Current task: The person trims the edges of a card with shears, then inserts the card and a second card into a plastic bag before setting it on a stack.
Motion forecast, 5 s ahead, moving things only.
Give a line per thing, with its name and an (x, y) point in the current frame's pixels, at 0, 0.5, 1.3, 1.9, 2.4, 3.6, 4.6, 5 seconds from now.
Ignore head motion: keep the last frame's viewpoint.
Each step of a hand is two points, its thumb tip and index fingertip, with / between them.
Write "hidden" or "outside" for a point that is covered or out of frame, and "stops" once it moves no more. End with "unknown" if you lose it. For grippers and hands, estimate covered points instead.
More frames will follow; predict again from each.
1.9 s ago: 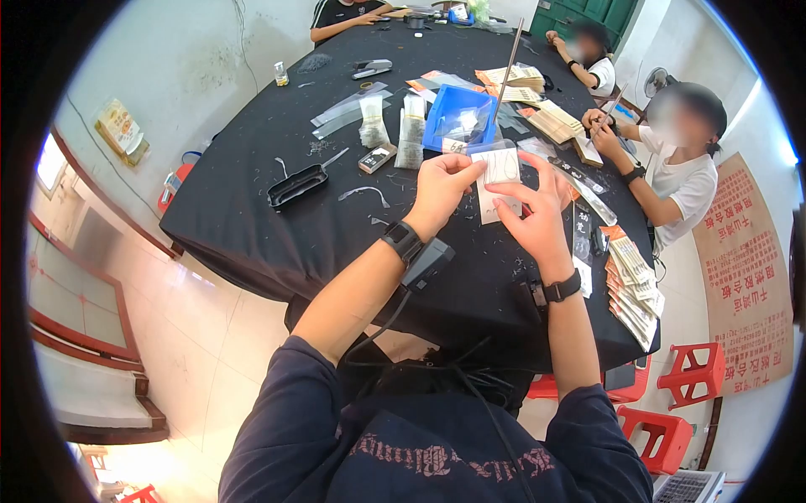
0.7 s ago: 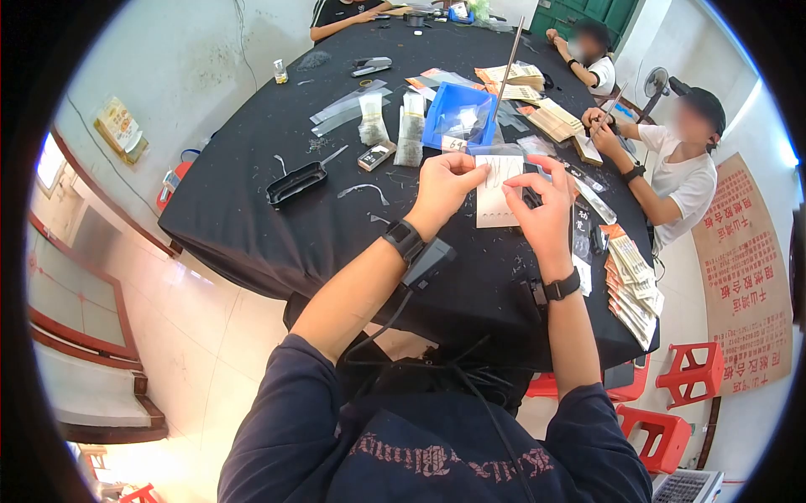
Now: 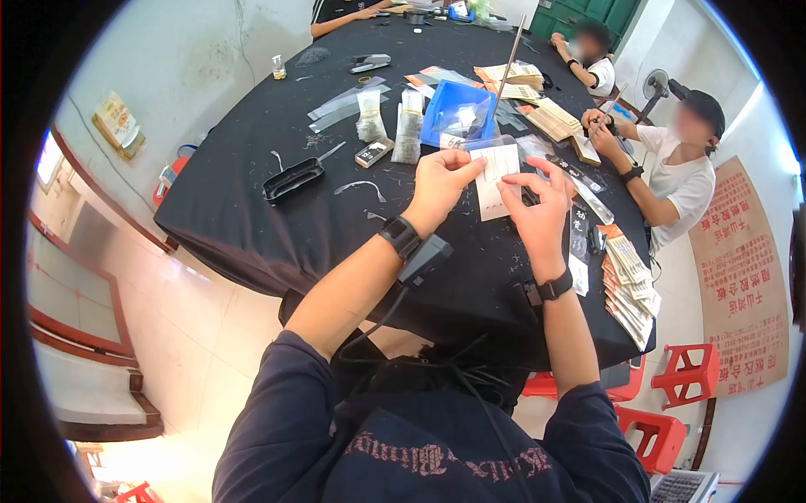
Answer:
clear plastic bag with orange header: (490, 141) (497, 148) (505, 154) (499, 150) (499, 150) (498, 146) stops
left hand: (482, 163)/(477, 171) (489, 169)/(484, 176) (494, 174)/(487, 181) (489, 168)/(482, 175) stops

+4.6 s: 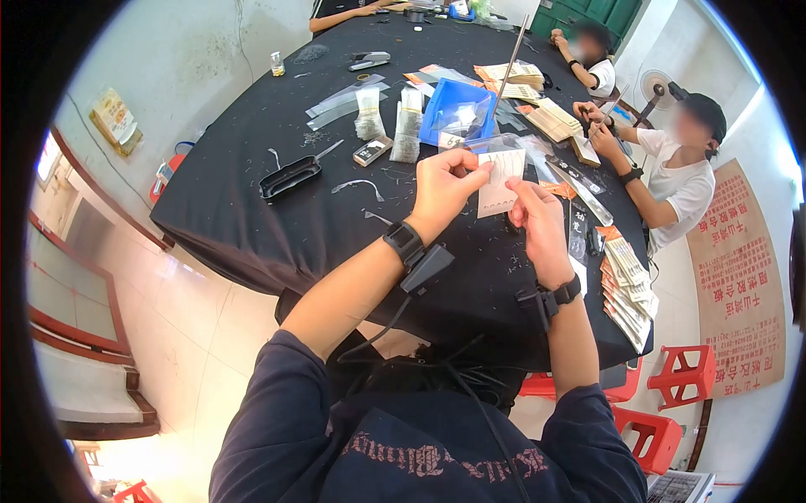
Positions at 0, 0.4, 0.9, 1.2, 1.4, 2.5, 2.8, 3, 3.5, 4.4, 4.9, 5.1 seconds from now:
white and yellow fishhook card: (500, 182) (499, 185) (499, 181) (501, 185) (500, 186) (510, 174) (510, 173) (509, 173) (510, 172) (498, 176) (499, 165) (490, 164)
clear plastic bag with orange header: (496, 142) (494, 142) (489, 138) (486, 137) (481, 134) (482, 128) (480, 121) (480, 125) (474, 115) (410, 173) (432, 140) (431, 136)
left hand: (488, 168)/(479, 172) (486, 165)/(479, 169) (484, 163)/(477, 170) (488, 166)/(479, 172) (487, 166)/(480, 173) (490, 164)/(484, 175) (490, 164)/(488, 173) (490, 164)/(489, 174) (497, 174)/(493, 183) (491, 175)/(496, 152) (484, 160)/(493, 161) (469, 152)/(481, 153)
right hand: (515, 181)/(507, 188) (517, 183)/(522, 185) (511, 183)/(517, 178) (507, 186)/(511, 186) (507, 187)/(510, 189) (538, 176)/(533, 178) (538, 176)/(533, 178) (537, 176)/(532, 177) (542, 174)/(536, 175) (535, 179)/(530, 166) (539, 178)/(540, 168) (524, 185)/(522, 168)

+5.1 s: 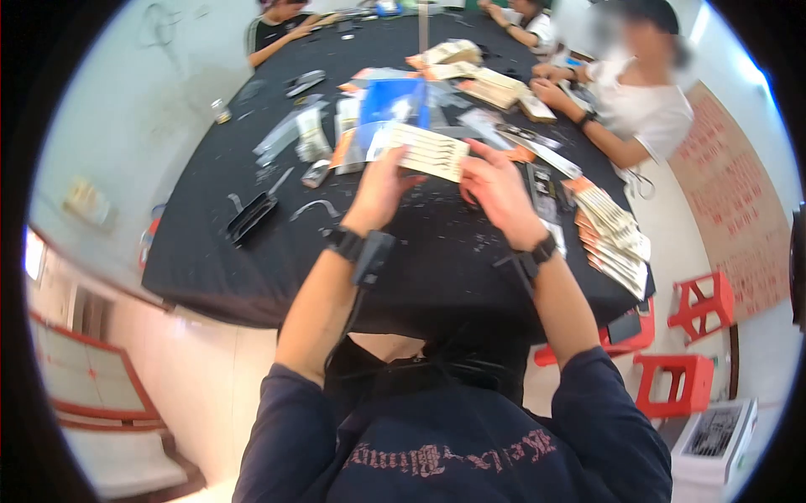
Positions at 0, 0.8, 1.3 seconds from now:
clear plastic bag with orange header: (361, 142) (378, 114) (383, 109)
left hand: (401, 146)/(416, 142) (403, 147)/(408, 155) (410, 148)/(414, 159)
right hand: (464, 162)/(462, 145) (454, 161)/(449, 157) (443, 172)/(446, 166)

